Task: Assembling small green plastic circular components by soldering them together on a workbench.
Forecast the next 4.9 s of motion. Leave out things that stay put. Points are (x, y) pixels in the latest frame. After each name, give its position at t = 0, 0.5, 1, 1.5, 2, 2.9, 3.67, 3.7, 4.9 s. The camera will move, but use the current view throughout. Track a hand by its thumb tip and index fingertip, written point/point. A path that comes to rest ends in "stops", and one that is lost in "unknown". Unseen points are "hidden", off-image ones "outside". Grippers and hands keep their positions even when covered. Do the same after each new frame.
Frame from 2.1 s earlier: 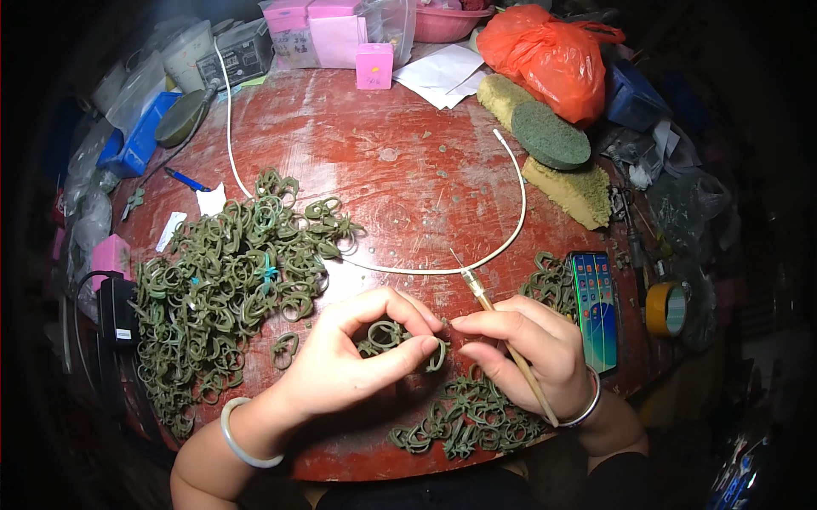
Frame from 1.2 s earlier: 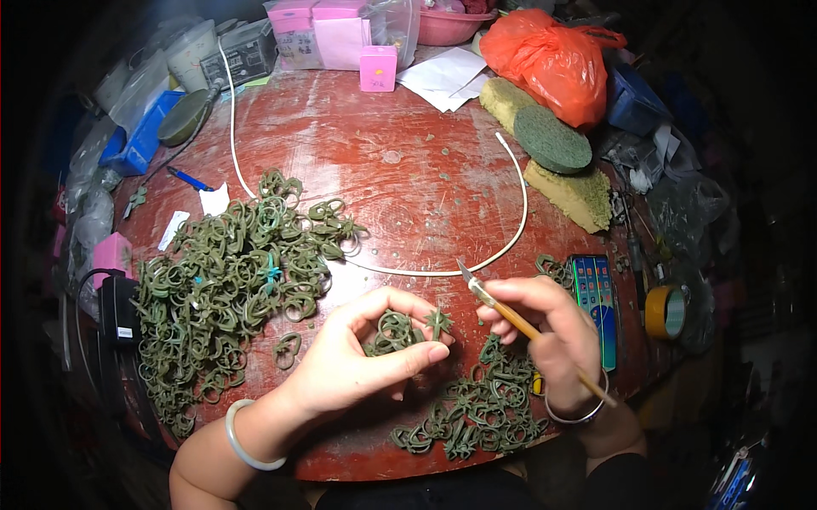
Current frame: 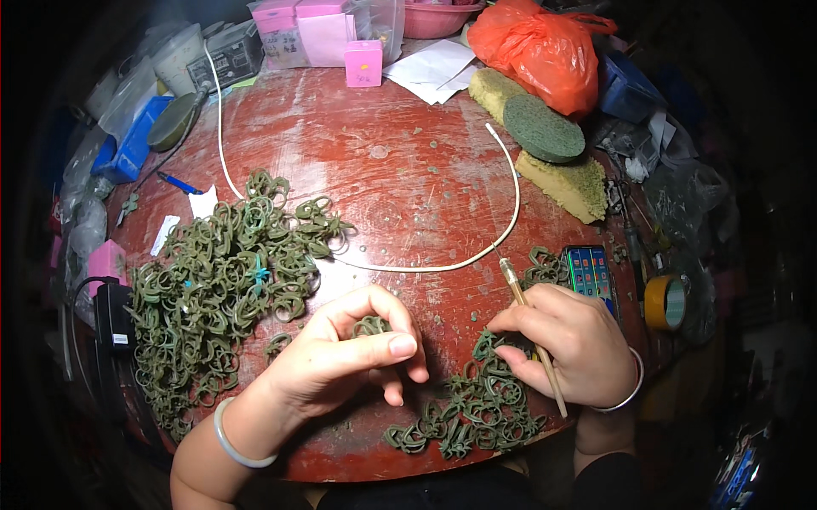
wooden-handled craft knife: (534, 334) (524, 318) (508, 337) (528, 347) (518, 380) (554, 326) (519, 323) (516, 323) (500, 339)
bunch of green plastic rings: (373, 329) (389, 342) (410, 354) (380, 334) (382, 339) (394, 340) (320, 253) (320, 256) (317, 276)
olive green plastic ring: (499, 342) (455, 340) (444, 347) (424, 316) (426, 320) (431, 329) hidden hidden hidden
teal-green plastic ring with star: hidden hidden hidden (477, 321) (477, 321) (477, 321) (481, 321) (480, 321) (447, 354)
left hand: (400, 344)/(407, 326) (436, 365)/(433, 323) (442, 365)/(433, 335) (419, 346)/(417, 313) (428, 348)/(420, 317) (422, 356)/(418, 322) (330, 286)/(344, 238) (333, 289)/(347, 239) (433, 373)/(447, 340)
right hand: (505, 355)/(505, 329) (475, 335)/(481, 321) (453, 360)/(469, 346) (501, 333)/(495, 300) (486, 360)/(470, 345) (523, 336)/(505, 326) (504, 313)/(496, 299) (502, 314)/(495, 300) (464, 353)/(462, 328)

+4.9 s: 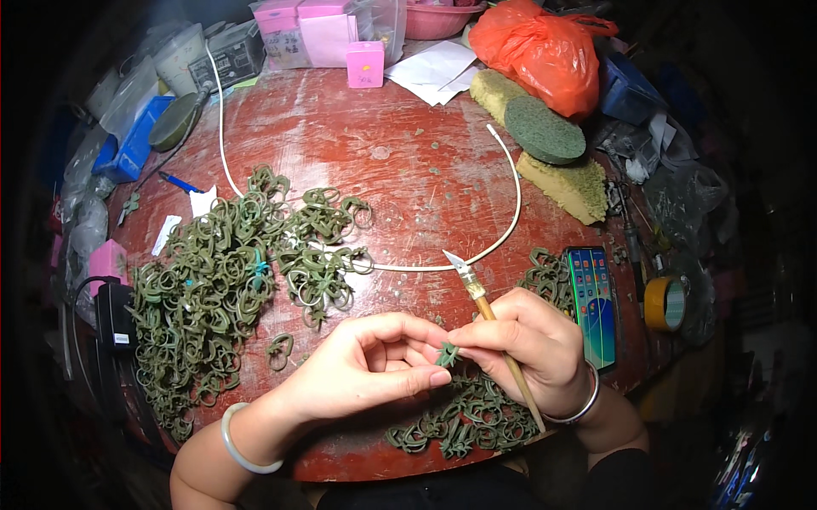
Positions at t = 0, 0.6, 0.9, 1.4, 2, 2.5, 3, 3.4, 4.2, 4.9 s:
wooden-handled craft knife: (500, 339) (549, 342) (545, 343) (544, 343) (533, 368) (640, 256) (636, 271) (633, 280) (555, 352) (554, 352)
soldering iron with grey grip: (632, 238) (632, 238) (632, 238) (632, 238) (632, 238) (634, 229) (635, 223) (618, 218) (492, 328) (492, 328)
teal-green plastic ring with star: (448, 354) (427, 318) (425, 320) (426, 320) (423, 322) (415, 319) (420, 315) stops
left hand: (434, 373)/(448, 340) (420, 343)/(428, 302) (418, 346)/(427, 306) (418, 346)/(427, 308) (416, 348)/(424, 309) (407, 345)/(414, 302) (411, 341)/(416, 300) (413, 338)/(417, 298) (422, 337)/(423, 305) (424, 340)/(423, 309)
right hand: (465, 353)/(463, 329) (503, 334)/(490, 318) (501, 331)/(486, 317) (498, 333)/(483, 318) (487, 346)/(471, 334) (601, 238)/(580, 231) (632, 237)/(640, 231) (617, 236)/(621, 225) (507, 348)/(528, 328) (506, 345)/(526, 329)

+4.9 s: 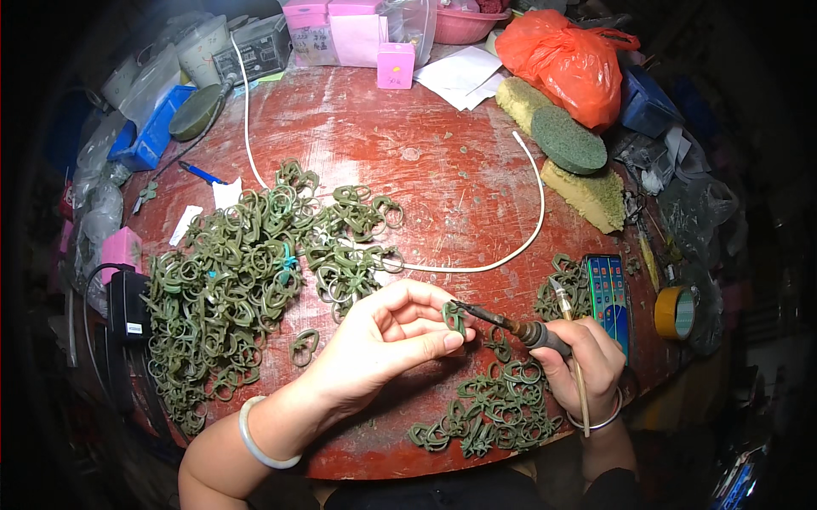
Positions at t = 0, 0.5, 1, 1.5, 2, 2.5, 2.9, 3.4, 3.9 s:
wooden-handled craft knife: (574, 354) (575, 354) (575, 354) (610, 349) (675, 259) (552, 303) (520, 335) (575, 370) (537, 395)
soldering iron with grey grip: (518, 329) (517, 329) (519, 329) (570, 305) (648, 243) (649, 251) stops
teal-green plastic ring with star: (453, 319) (455, 319) (455, 318) (456, 317) (418, 317) (401, 316) (416, 330) (407, 322) (410, 325)
olive green plastic ring: hidden hidden hidden hidden hidden (504, 299) (472, 339) (456, 325) (456, 327)
right hand: (530, 346)/(549, 331) (529, 348)/(548, 330) (530, 348)/(550, 331) (574, 323)/(592, 306) (653, 254)/(658, 244) (527, 295)/(530, 285) (488, 329)/(486, 316) (522, 353)/(514, 330) (496, 359)/(483, 343)

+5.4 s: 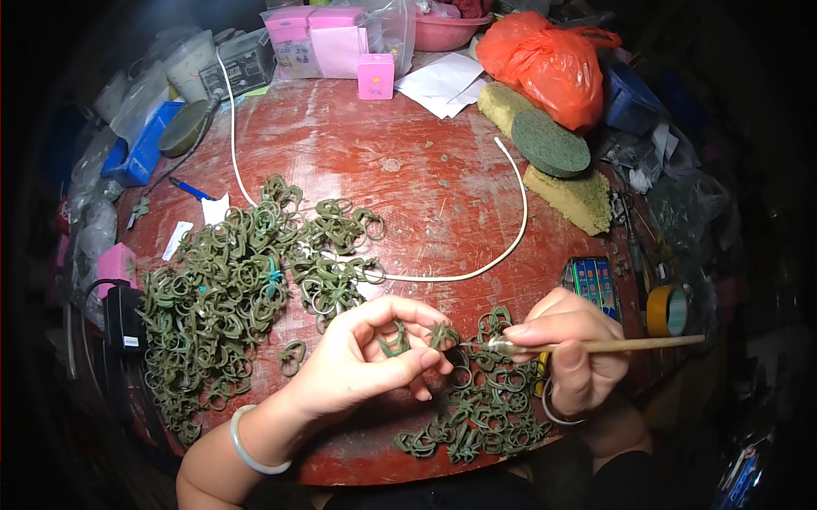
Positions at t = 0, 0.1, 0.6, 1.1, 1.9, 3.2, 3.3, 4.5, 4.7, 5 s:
wooden-handled craft knife: (581, 346) (570, 359) (552, 376) (566, 347) (513, 340) (528, 358) (531, 369) (518, 339) (516, 342) (528, 337)
olive green plastic ring: hidden hidden hidden hidden (459, 341) (434, 322) (432, 318) hidden hidden hidden
small bunch of green plastic rings: hidden hidden hidden hidden (407, 348) (396, 333) (396, 329) (399, 344) (401, 355) (400, 353)
left hand: (431, 358)/(440, 325) (429, 355)/(438, 322) (429, 358)/(438, 326) (423, 346)/(430, 318) (444, 363)/(440, 340) (425, 349)/(431, 306) (419, 345)/(426, 302) (440, 353)/(431, 326) (448, 366)/(440, 328) (446, 368)/(443, 325)
right hand: (530, 349)/(512, 323) (512, 353)/(499, 333) (497, 372)/(487, 337) (508, 340)/(502, 318) (474, 345)/(482, 322) (501, 344)/(493, 317) (499, 348)/(490, 335) (474, 340)/(482, 330) (468, 351)/(478, 343) (507, 334)/(481, 323)

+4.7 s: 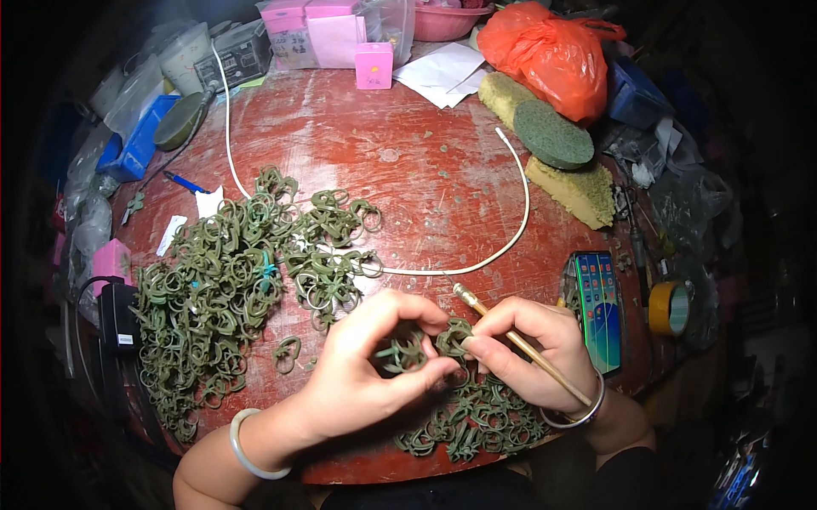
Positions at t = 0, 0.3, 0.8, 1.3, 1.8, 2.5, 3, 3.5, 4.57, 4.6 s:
wooden-handled craft knife: (518, 340) (531, 336) (545, 371) (537, 386) (547, 361) (550, 340) (549, 345) (476, 351) (524, 341) (530, 336)
olive green plastic ring: (453, 338) (450, 338) (441, 326) (442, 329) hidden hidden hidden hidden hidden hidden
olive green plastic ring: hidden hidden hidden hidden (454, 332) (454, 332) (454, 332) hidden (447, 347) (445, 346)
small bunch of green plastic rings: (400, 353) (398, 351) (389, 340) (391, 342) (388, 346) (386, 345) (386, 355) (368, 319) (397, 351) (394, 350)
left hand: (447, 365)/(439, 325) (445, 367)/(443, 322) (435, 355)/(432, 314) (441, 357)/(436, 312) (433, 370)/(430, 329) (431, 354)/(434, 353) (428, 368)/(430, 366) (418, 318)/(413, 317) (446, 385)/(432, 361) (445, 380)/(433, 351)
right hand: (469, 349)/(478, 341) (509, 334)/(482, 320) (499, 357)/(482, 343) (493, 358)/(475, 349) (496, 370)/(478, 359) (514, 355)/(489, 352) (510, 362)/(488, 358) (460, 343)/(452, 328) (471, 356)/(463, 326) (480, 351)/(473, 313)

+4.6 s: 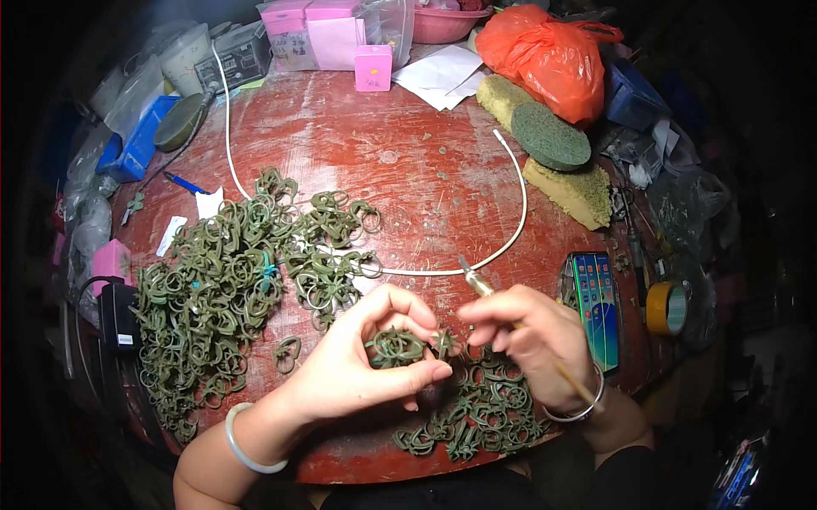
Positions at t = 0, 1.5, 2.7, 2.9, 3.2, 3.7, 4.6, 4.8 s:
wooden-handled craft knife: (529, 334) (564, 344) (548, 381) (553, 369) (560, 361) (558, 360) (522, 333) (519, 337)
olive green plastic ring: (444, 344) (444, 337) (442, 335) (440, 330) (438, 324) (436, 326) hidden hidden
small bunch of green plastic rings: (394, 348) (391, 340) (394, 341) (390, 336) (387, 332) (385, 331) (391, 342) (408, 361)
left hand: (445, 378)/(433, 349) (434, 363)/(442, 321) (439, 363)/(443, 321) (434, 357)/(439, 313) (430, 350)/(435, 310) (428, 351)/(433, 310) (438, 357)/(439, 326) (453, 380)/(453, 330)
right hand: (479, 349)/(472, 312) (504, 341)/(488, 328) (490, 352)/(482, 333) (494, 349)/(482, 336) (499, 346)/(485, 333) (500, 342)/(488, 327) (477, 336)/(482, 317) (477, 339)/(483, 318)

